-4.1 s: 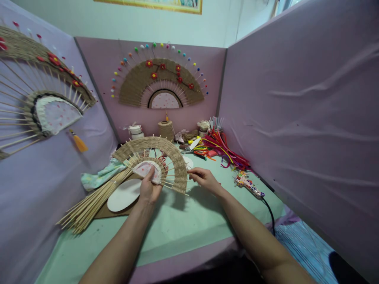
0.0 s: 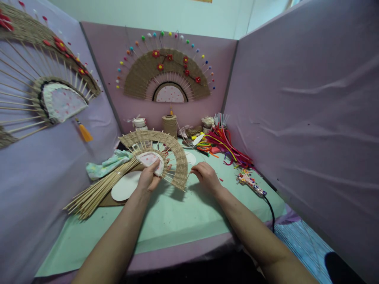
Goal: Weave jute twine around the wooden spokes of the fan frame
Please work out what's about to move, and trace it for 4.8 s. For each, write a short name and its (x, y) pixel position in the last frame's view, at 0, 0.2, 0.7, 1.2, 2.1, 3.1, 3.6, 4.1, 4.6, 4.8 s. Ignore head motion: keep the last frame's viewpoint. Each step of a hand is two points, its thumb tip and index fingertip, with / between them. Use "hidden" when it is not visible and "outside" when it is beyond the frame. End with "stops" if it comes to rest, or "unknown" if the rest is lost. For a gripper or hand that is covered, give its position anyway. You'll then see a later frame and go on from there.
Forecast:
half-woven jute fan frame: (155, 151) (158, 153) (163, 155) (166, 158) (172, 161) (186, 150) (186, 151) (186, 146) (179, 146) (175, 151)
jute twine strand: (189, 174) (191, 172) (193, 170) (192, 169) (195, 162) hidden hidden (179, 118) (175, 105) (191, 115)
left hand: (160, 161)/(160, 155) (160, 161)/(162, 156) (163, 162)/(166, 157) (165, 166)/(168, 161) (164, 165)/(170, 161) (182, 152)/(186, 146) (179, 157)/(184, 149) (179, 151)/(185, 147) (172, 153)/(177, 146) (168, 158)/(172, 150)
right hand: (191, 171)/(192, 172) (193, 169)/(193, 172) (194, 168)/(197, 169) (193, 169)/(193, 169) (204, 161)/(199, 162) (207, 139)/(200, 145) unknown

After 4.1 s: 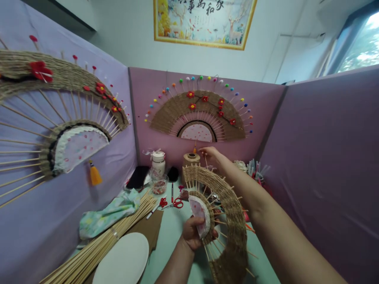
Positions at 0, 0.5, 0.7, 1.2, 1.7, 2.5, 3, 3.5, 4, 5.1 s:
half-woven jute fan frame: (214, 211) (204, 211) (199, 225) (173, 247) (172, 237) (176, 251) (172, 244) (170, 243) (173, 241) (169, 243)
jute twine strand: (205, 160) (207, 154) (227, 170) (197, 200) (195, 200) (215, 223) (209, 226) (210, 229) (211, 207) (204, 135)
left hand: (203, 218)/(212, 214) (193, 220)/(201, 210) (187, 234)/(195, 221) (162, 269)/(174, 249) (162, 254)/(171, 235) (165, 263)/(170, 245) (160, 264)/(173, 240) (155, 264)/(167, 247) (160, 265)/(174, 242) (156, 266)/(167, 244)
right hand: (200, 142)/(198, 144) (207, 138)/(206, 132) (232, 160)/(229, 159) (195, 174)/(198, 176) (188, 148)/(189, 150) (248, 168)/(251, 173) (194, 192)/(196, 187) (198, 196)/(197, 191) (202, 153)/(199, 155) (215, 105)/(214, 106)

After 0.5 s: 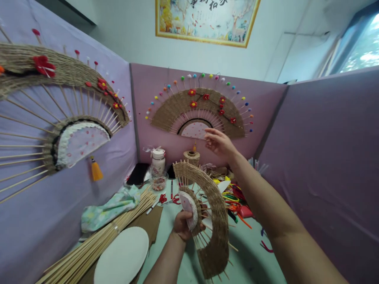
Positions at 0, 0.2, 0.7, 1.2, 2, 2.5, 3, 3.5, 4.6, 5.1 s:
half-woven jute fan frame: (203, 207) (198, 220) (173, 241) (172, 231) (175, 244) (172, 238) (169, 237) (173, 235) (169, 236) (167, 241)
jute twine strand: (207, 151) (226, 167) (196, 197) (194, 197) (213, 219) (207, 222) (208, 224) (209, 204) (204, 133) (186, 111)
left hand: (192, 215)/(200, 206) (186, 228)/(194, 216) (161, 261)/(173, 242) (162, 247)/(171, 229) (164, 255)/(170, 238) (160, 256)/(172, 234) (155, 256)/(167, 240) (160, 257)/(173, 235) (156, 258)/(167, 237) (153, 258)/(165, 240)
right hand: (207, 136)/(206, 130) (232, 158)/(228, 157) (194, 171)/(198, 173) (188, 146)/(188, 148) (247, 166)/(250, 172) (193, 189)/(195, 185) (197, 193)/(196, 188) (201, 151)/(199, 153) (215, 104)/(215, 104) (211, 57)/(216, 58)

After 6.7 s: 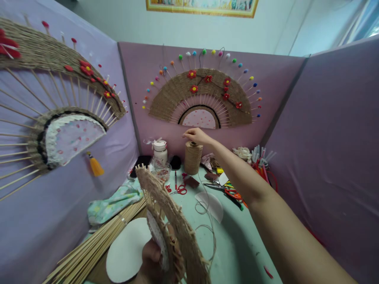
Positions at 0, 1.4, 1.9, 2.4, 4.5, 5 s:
half-woven jute fan frame: (171, 229) hidden (162, 237) (158, 229) (174, 232) (196, 229)
jute twine strand: (204, 209) hidden (223, 269) (207, 264) hidden (274, 274)

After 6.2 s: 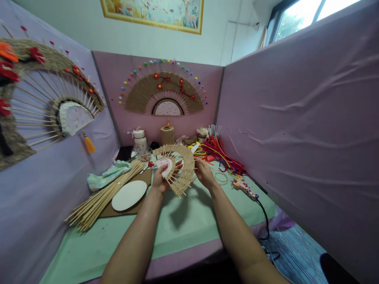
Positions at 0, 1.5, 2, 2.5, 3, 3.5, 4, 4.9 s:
half-woven jute fan frame: (174, 165) (165, 176) (166, 178) (166, 180) (169, 182) (169, 184) (168, 194) (167, 209)
left hand: (169, 165)/(177, 161) (154, 178)/(164, 169) (156, 179)/(165, 170) (157, 181)/(167, 173) (159, 182)/(170, 179) (161, 184)/(172, 181) (158, 191)/(168, 189) (156, 207)/(171, 201)
right hand: (196, 161)/(192, 159) (188, 171)/(191, 173) (190, 169)/(190, 170) (193, 167)/(192, 168) (193, 167)/(192, 169) (196, 165)/(194, 166) (195, 168)/(196, 170) (192, 174)/(193, 177)

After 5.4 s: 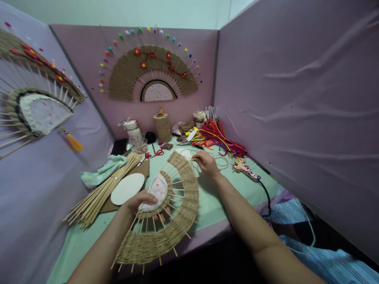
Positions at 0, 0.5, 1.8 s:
half-woven jute fan frame: (168, 202) (169, 206) (173, 217)
jute twine strand: (220, 162) (220, 161) (188, 156)
left hand: (156, 203)/(171, 197) (157, 205)/(172, 198) (160, 214)/(176, 207)

